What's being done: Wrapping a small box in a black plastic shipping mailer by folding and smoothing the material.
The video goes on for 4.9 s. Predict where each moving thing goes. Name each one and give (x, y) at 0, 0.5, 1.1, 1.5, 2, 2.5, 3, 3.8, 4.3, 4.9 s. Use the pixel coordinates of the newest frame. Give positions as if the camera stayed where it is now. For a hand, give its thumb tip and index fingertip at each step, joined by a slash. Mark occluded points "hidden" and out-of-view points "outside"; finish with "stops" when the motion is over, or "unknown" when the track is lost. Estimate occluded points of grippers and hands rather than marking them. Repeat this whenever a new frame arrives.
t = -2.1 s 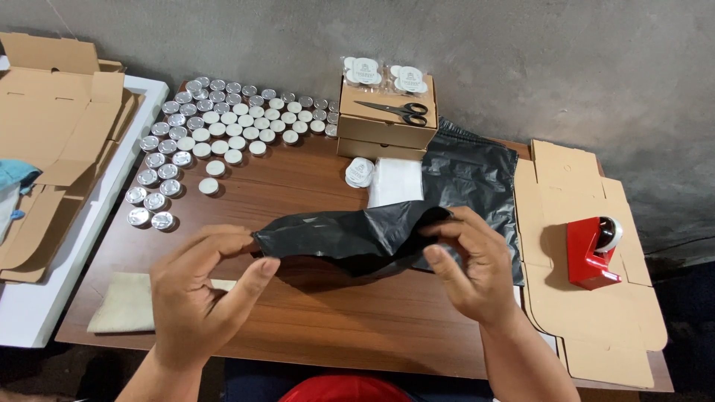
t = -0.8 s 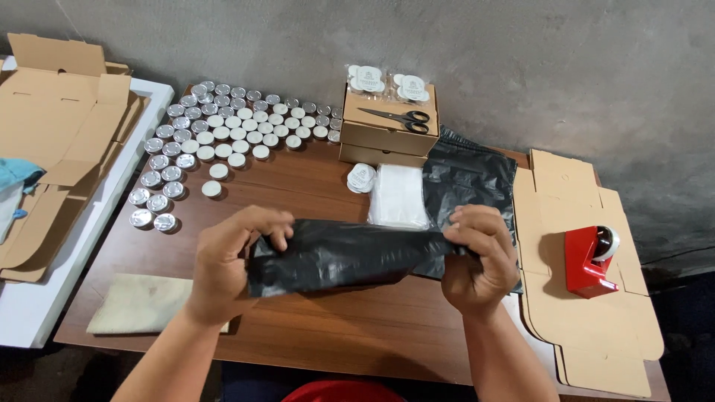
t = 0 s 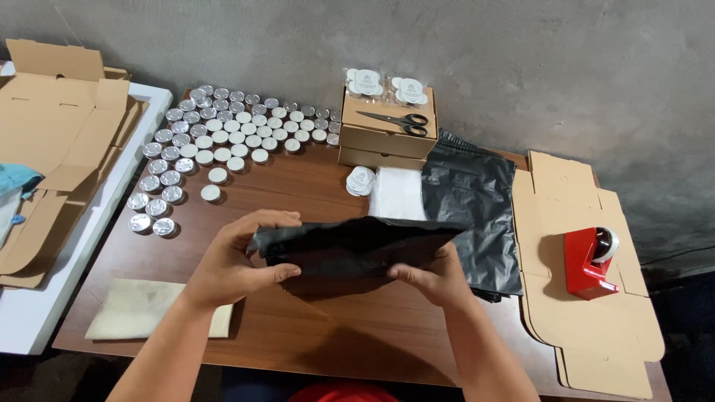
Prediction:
box in black plastic mailer: (349, 252) (346, 281) (337, 281) (339, 274) (336, 253) (333, 253) (333, 251) (332, 250) (334, 247) (321, 249)
left hand: (299, 265)/(295, 226) (284, 257)/(278, 270) (199, 293)/(232, 285) (262, 306)/(232, 328) (272, 281)/(273, 277) (268, 278)/(272, 270) (265, 278)/(269, 272) (289, 287)/(276, 282) (315, 265)/(334, 260) (313, 267)/(329, 271)
right hand: (385, 269)/(392, 253) (401, 276)/(400, 265) (459, 281)/(452, 248) (407, 302)/(433, 254) (399, 281)/(418, 253) (396, 291)/(409, 269) (398, 284)/(396, 279) (393, 278)/(396, 279) (397, 285)/(404, 271) (640, 281)/(627, 285)

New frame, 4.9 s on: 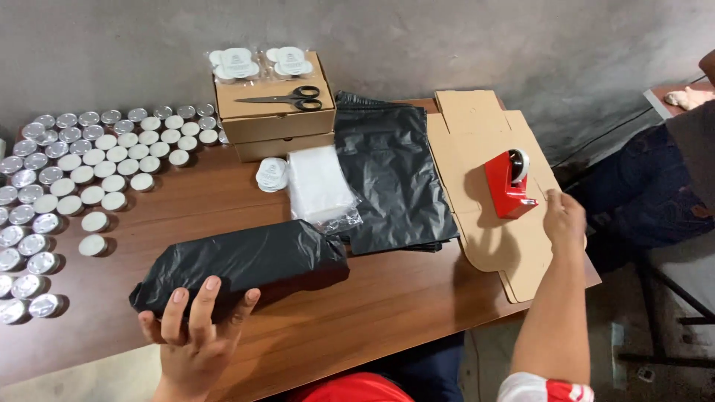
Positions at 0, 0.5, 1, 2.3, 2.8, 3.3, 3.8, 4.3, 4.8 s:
box in black plastic mailer: (240, 270) (240, 267) (237, 266) (250, 260) (249, 258) (247, 249) (231, 267) (245, 249) (241, 249)
left hand: (241, 291)/(255, 292) (250, 291)/(257, 289) (242, 289)/(254, 288) (262, 312)/(264, 285) (243, 306)/(261, 284) (234, 307)/(259, 279) (207, 329)/(143, 294) (225, 281)/(194, 234) (225, 278)/(160, 230)
right hand: (553, 191)/(544, 196) (532, 185)/(526, 188) (525, 210)/(521, 212) (265, 295)/(266, 307) (264, 287)/(268, 310) (261, 289)/(272, 314) (314, 290)/(327, 234) (293, 258)/(284, 193) (293, 256)/(294, 192)

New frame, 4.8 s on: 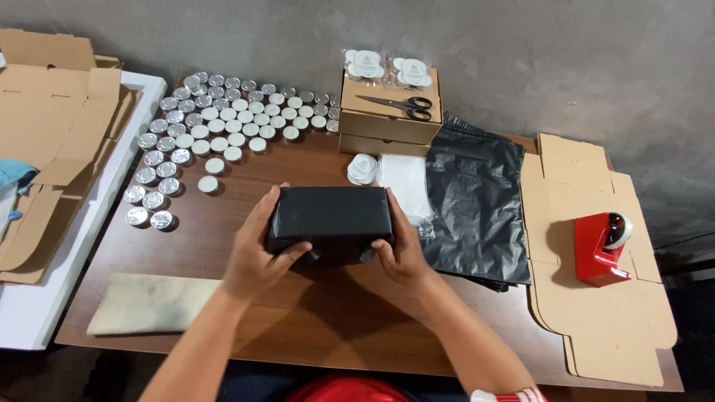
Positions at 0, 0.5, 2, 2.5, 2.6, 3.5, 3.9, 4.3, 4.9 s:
box in black plastic mailer: (332, 223) (332, 227) (332, 224) (333, 222) (332, 221) (331, 215) (331, 213) (331, 210) (332, 207)
left hand: (310, 244)/(275, 186) (303, 257)/(258, 219) (323, 257)/(316, 262) (328, 252)/(321, 269) (327, 252)/(322, 267) (331, 242)/(326, 264) (334, 235)/(332, 255) (324, 254)/(306, 274) (319, 219)/(327, 206)
right hand: (371, 245)/(388, 188) (366, 254)/(407, 210) (358, 253)/(381, 259) (364, 243)/(394, 252) (363, 243)/(406, 233) (337, 245)/(362, 188) (330, 242)/(362, 191) (330, 231)/(361, 195) (365, 247)/(361, 221)

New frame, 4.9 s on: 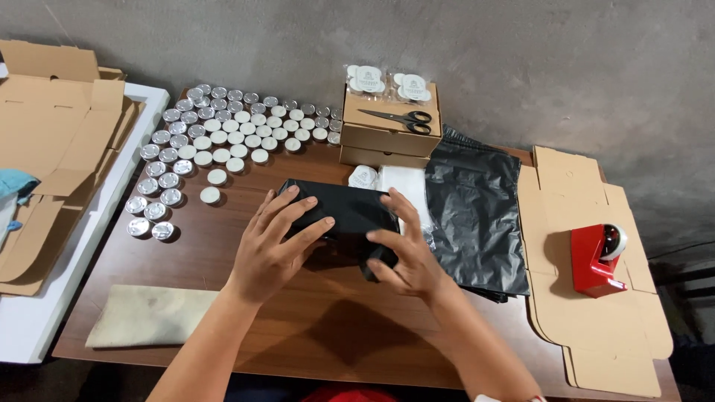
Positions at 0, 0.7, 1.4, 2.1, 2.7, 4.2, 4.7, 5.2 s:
left hand: (323, 233)/(331, 220) (324, 235)/(330, 221) (329, 232)/(319, 241) (329, 228)/(324, 235) (341, 237)/(334, 234) (344, 232)/(337, 234) stops
right hand: (368, 261)/(365, 235) (361, 250)/(360, 253) (349, 236)/(354, 241) (350, 233)/(354, 240) (346, 231)/(364, 226) (639, 282)/(640, 282) (617, 296)/(613, 304) (596, 302)/(593, 307)

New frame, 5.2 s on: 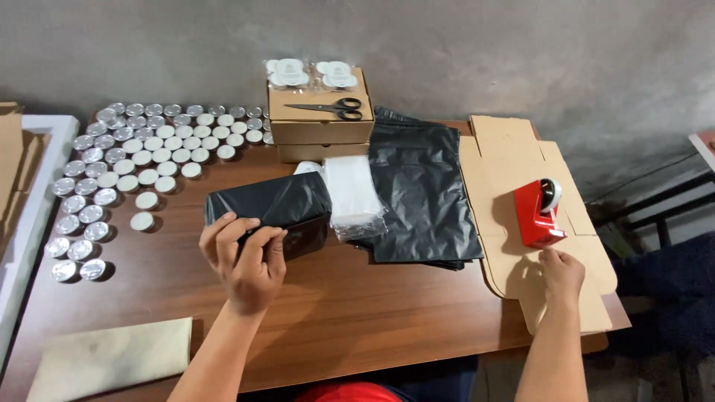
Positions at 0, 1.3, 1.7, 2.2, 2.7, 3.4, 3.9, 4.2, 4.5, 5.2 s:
left hand: (279, 224)/(275, 233) (277, 233)/(271, 234) (278, 230)/(272, 233) (279, 232)/(272, 234) (277, 229)/(271, 233) (279, 225)/(271, 234) (277, 223)/(271, 233) (277, 224)/(273, 233) (276, 226)/(274, 233) (259, 252)/(270, 230)
right hand: (543, 248)/(541, 253) (558, 268)/(540, 283) (572, 242)/(567, 242) (567, 240)/(564, 241) (557, 239)/(553, 240) (490, 250)/(490, 241) (308, 246)/(307, 239) (297, 252)/(302, 255) (296, 245)/(301, 248) (288, 235)/(298, 241)

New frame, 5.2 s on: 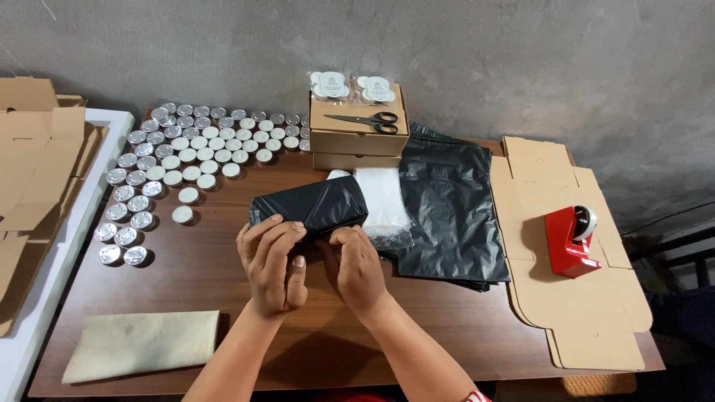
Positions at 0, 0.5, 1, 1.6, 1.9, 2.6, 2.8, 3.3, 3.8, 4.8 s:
box in black plastic mailer: (309, 212) (309, 213) (311, 212) (312, 214) (314, 213) (337, 293) (340, 297) stops
left hand: (298, 254)/(309, 234) (305, 235)/(310, 230) (307, 230)/(312, 234) (307, 244)/(292, 233) (260, 213)/(261, 187) (280, 299)/(259, 271) (287, 311)/(283, 288) (362, 320)/(336, 260) (248, 295)/(223, 257) (312, 359)/(281, 281)
right hand: (322, 241)/(332, 247) (321, 237)/(336, 239) (333, 223)/(363, 221) (388, 201)/(397, 186) (366, 182)/(347, 175) (428, 298)/(434, 272) (389, 307)/(407, 277) (334, 312)/(329, 262) (427, 292)/(437, 262) (366, 351)/(398, 272)

